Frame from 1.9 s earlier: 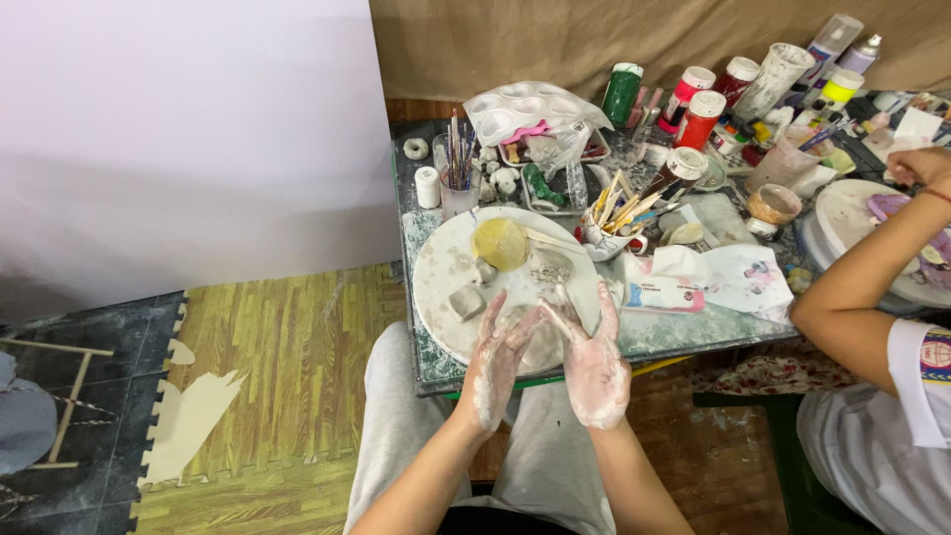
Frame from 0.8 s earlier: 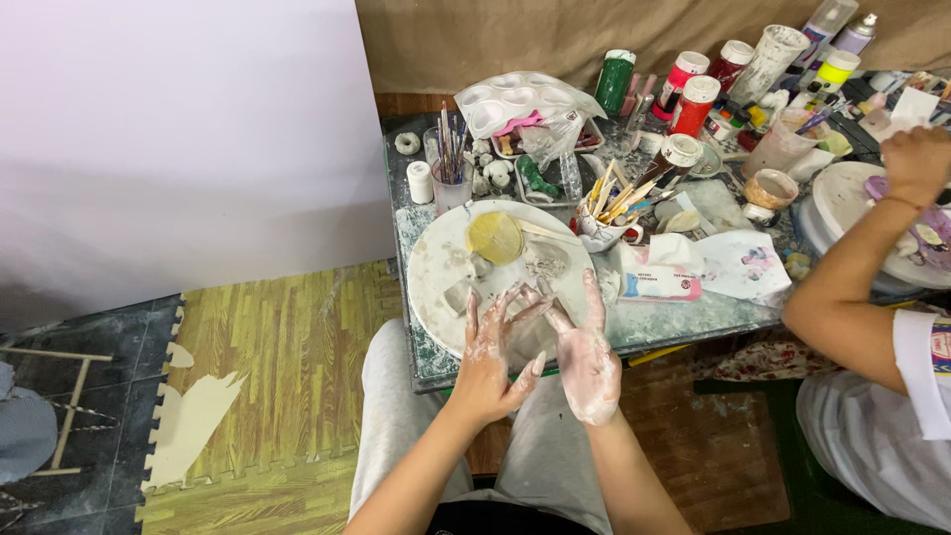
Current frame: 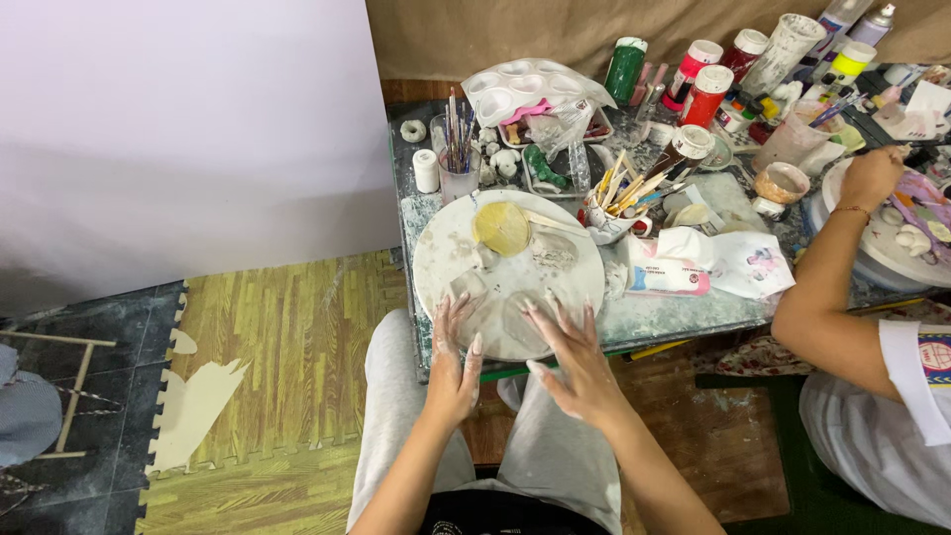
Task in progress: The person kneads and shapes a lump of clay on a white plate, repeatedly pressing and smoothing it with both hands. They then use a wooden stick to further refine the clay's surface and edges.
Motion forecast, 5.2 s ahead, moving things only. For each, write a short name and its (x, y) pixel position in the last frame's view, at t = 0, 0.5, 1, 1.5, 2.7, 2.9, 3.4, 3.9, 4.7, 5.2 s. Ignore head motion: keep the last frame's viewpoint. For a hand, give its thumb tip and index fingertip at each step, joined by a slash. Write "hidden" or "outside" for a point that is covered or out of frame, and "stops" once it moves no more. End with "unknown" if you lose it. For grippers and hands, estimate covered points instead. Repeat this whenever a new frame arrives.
flattened round gray clay lump: (523, 320) (519, 323) (519, 317) (522, 319) (517, 334) (517, 337) (509, 335) stops
left hand: (480, 341)/(446, 298) (479, 339)/(462, 301) (478, 339)/(462, 297) (477, 338)/(464, 296) (472, 341)/(462, 297) (467, 338)/(460, 298) (499, 327)/(412, 304) (493, 306)/(404, 268) (488, 293)/(399, 260) (487, 306)/(403, 262)
right hand: (535, 358)/(549, 292) (526, 351)/(522, 294) (534, 373)/(521, 322) (532, 385)/(525, 329) (529, 344)/(525, 289) (525, 358)/(516, 304) (537, 288)/(567, 218) (507, 309)/(524, 205) (500, 299)/(515, 207) (504, 311)/(508, 212)

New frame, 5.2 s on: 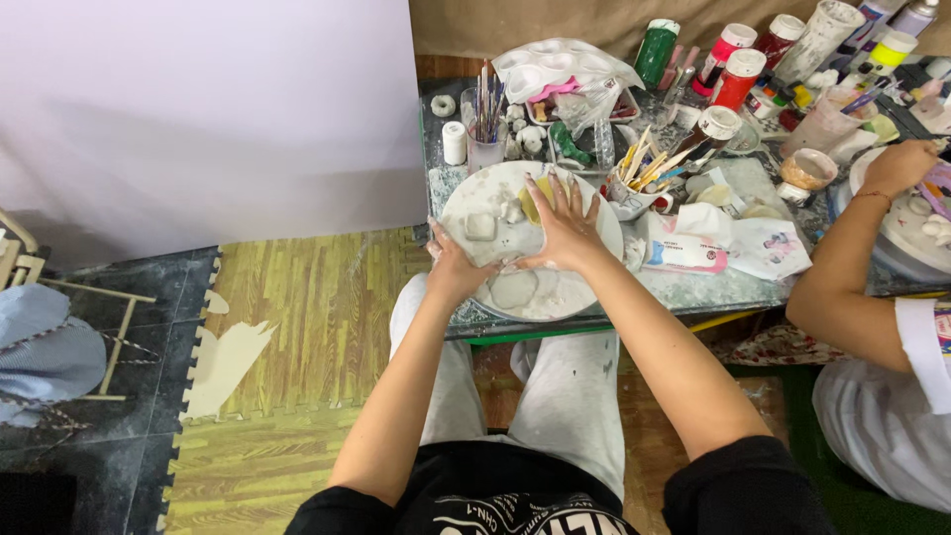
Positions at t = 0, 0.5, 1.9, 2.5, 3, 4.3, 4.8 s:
flattened round gray clay lump: (513, 288) (513, 288) (513, 288) (513, 288) (513, 288) (528, 274) (519, 273)
left hand: (501, 269)/(423, 222) (504, 255)/(432, 208) (518, 287)/(498, 238) (538, 275)/(521, 246) (522, 257)/(509, 219) (485, 286)/(484, 240) (482, 290)/(483, 249)
right hand: (517, 273)/(527, 177) (518, 261)/(533, 177) (617, 296)/(592, 238) (581, 318)/(581, 249) (622, 313)/(606, 252) (544, 325)/(567, 269) (547, 326)/(535, 279)

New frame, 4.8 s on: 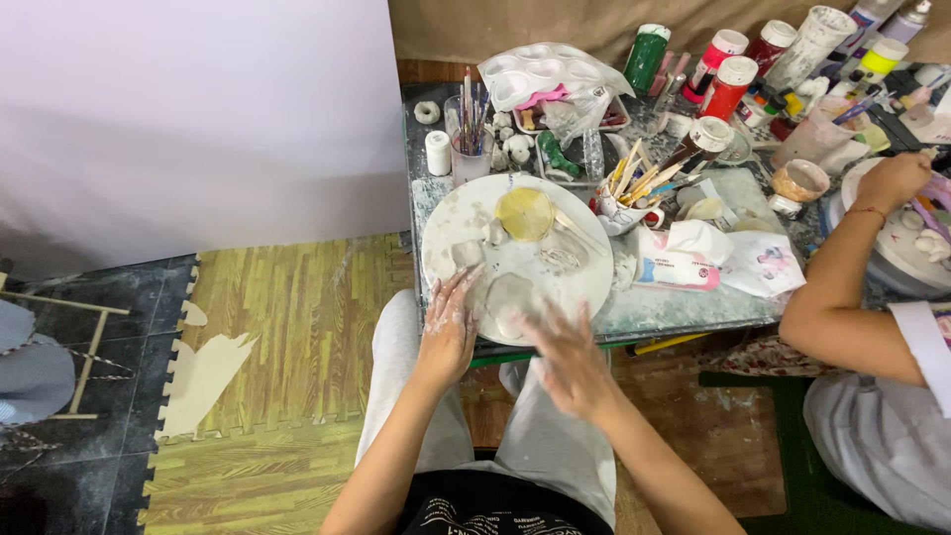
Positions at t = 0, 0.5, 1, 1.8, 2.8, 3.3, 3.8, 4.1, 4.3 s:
wooden sculpting stick: hidden hidden hidden hidden hidden hidden hidden (649, 175) (605, 230)
left hand: (474, 317)/(474, 275) (474, 319)/(476, 276) (475, 319)/(470, 278) (473, 318)/(464, 277) (463, 305)/(450, 269) (459, 307)/(445, 267) (459, 319)/(449, 284) (456, 320)/(446, 284) (482, 330)/(465, 284)
right hand: (543, 359)/(529, 308) (526, 331)/(524, 282) (521, 321)/(514, 271) (528, 353)/(523, 303) (523, 363)/(528, 311) (581, 348)/(589, 311) (612, 192)/(630, 178) (657, 175)/(666, 162) (618, 249)/(611, 229)

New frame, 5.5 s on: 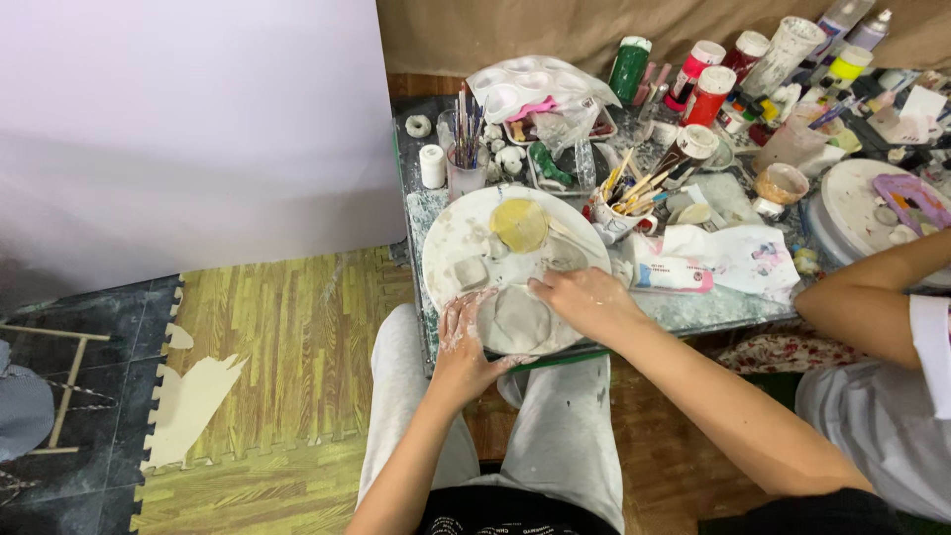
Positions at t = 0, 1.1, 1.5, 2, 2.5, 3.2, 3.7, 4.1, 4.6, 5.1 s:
wooden sculpting stick: (520, 284) (513, 280) (558, 282) (570, 297) (558, 299) (546, 271) (498, 286) (491, 287) (495, 288) (513, 283)
left hand: (525, 362)/(489, 290) (524, 363)/(486, 289) (529, 363)/(496, 295) (508, 322)/(507, 286) (511, 315)/(510, 278) (496, 314)/(487, 275) (478, 305)/(468, 267) (472, 296)/(466, 262) (474, 301)/(465, 262) (479, 303)/(471, 264)
right hand: (567, 290)/(541, 278) (562, 290)/(537, 284) (581, 309)/(562, 280) (592, 314)/(586, 300) (578, 306)/(582, 307) (577, 285)/(553, 280) (536, 277)/(521, 276) (531, 275)/(515, 275) (529, 271)/(503, 276) (561, 281)/(535, 272)

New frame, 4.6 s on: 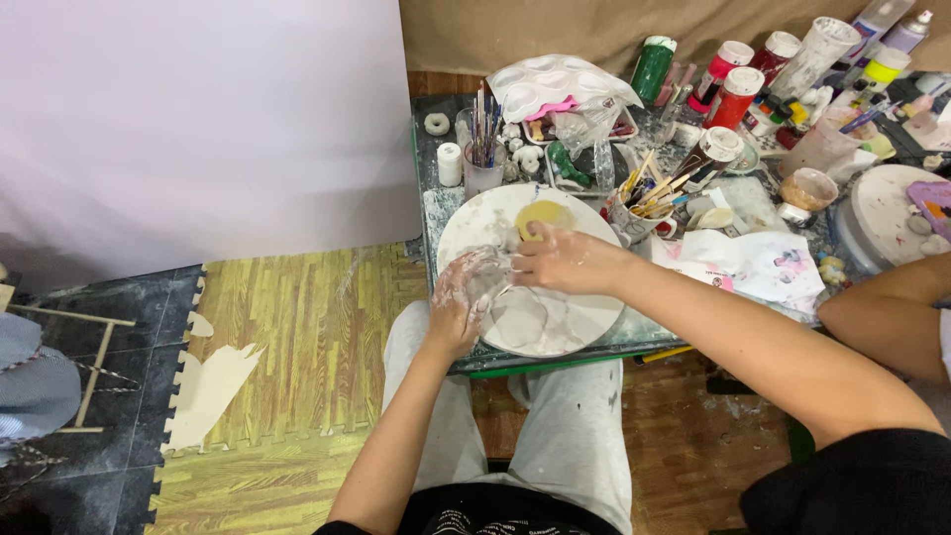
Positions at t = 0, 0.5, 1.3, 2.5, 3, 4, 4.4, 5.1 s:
wooden sculpting stick: (505, 284) (524, 278) (515, 279) (532, 271) (509, 285) (528, 267) (557, 341) (567, 319)
left hand: (484, 296)/(475, 257) (489, 298)/(482, 259) (497, 306)/(478, 266) (494, 307)/(482, 267) (490, 301)/(481, 267) (458, 332)/(449, 267) (472, 308)/(433, 290) (508, 332)/(452, 321)
right hand: (540, 267)/(514, 272) (572, 278)/(546, 268) (557, 272)/(537, 270) (573, 273)/(552, 267) (549, 269)/(537, 268) (555, 267)/(538, 259) (573, 354)/(570, 345) (590, 338)/(594, 339)

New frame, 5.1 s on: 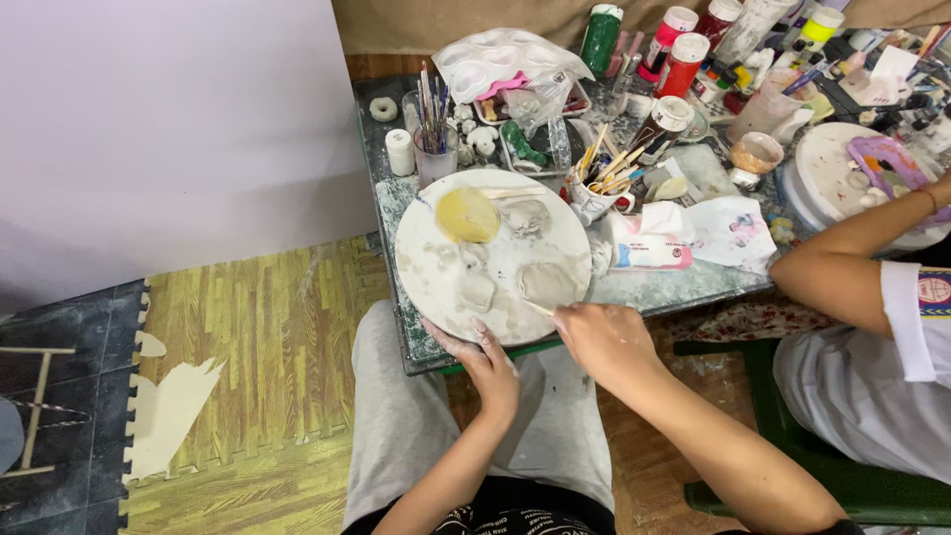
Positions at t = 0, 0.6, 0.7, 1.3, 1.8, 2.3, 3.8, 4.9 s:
wooden sculpting stick: (541, 309) (541, 317) (535, 332) (544, 336) (534, 332) (539, 322) (572, 273) (559, 274)
left hand: (483, 327)/(426, 321) (464, 319)/(410, 312) (461, 319)/(408, 311) (440, 308)/(398, 288) (435, 300)/(396, 277) (430, 292)/(390, 268) (423, 288)/(390, 262) (456, 311)/(407, 296)
right hand: (565, 326)/(569, 326) (564, 338)/(566, 333) (570, 335)/(563, 329) (595, 333)/(577, 317) (569, 340)/(561, 327) (588, 324)/(569, 311) (593, 286)/(581, 274) (583, 288)/(577, 275)

